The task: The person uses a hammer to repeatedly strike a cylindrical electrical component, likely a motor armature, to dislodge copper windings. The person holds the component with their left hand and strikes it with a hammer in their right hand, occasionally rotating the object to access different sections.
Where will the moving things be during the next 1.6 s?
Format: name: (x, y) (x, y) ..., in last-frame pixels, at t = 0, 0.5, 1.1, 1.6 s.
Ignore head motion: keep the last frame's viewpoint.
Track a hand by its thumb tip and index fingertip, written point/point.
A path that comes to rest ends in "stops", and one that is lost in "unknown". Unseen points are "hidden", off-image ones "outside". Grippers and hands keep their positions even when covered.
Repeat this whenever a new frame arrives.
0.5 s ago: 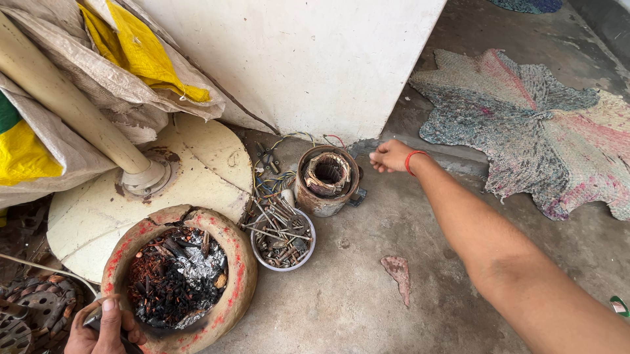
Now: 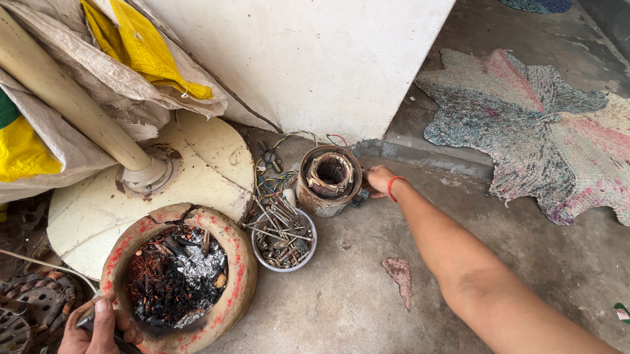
dark metal hand tool: (100, 325) (93, 336) (99, 340) (131, 272)
left hand: (103, 298)/(113, 296) (96, 309)/(104, 307) (101, 309)/(109, 308) (150, 254)/(150, 277)
right hand: (361, 172)/(362, 174) (352, 173)/(362, 179) (364, 173)/(370, 176) (356, 184)/(364, 189)

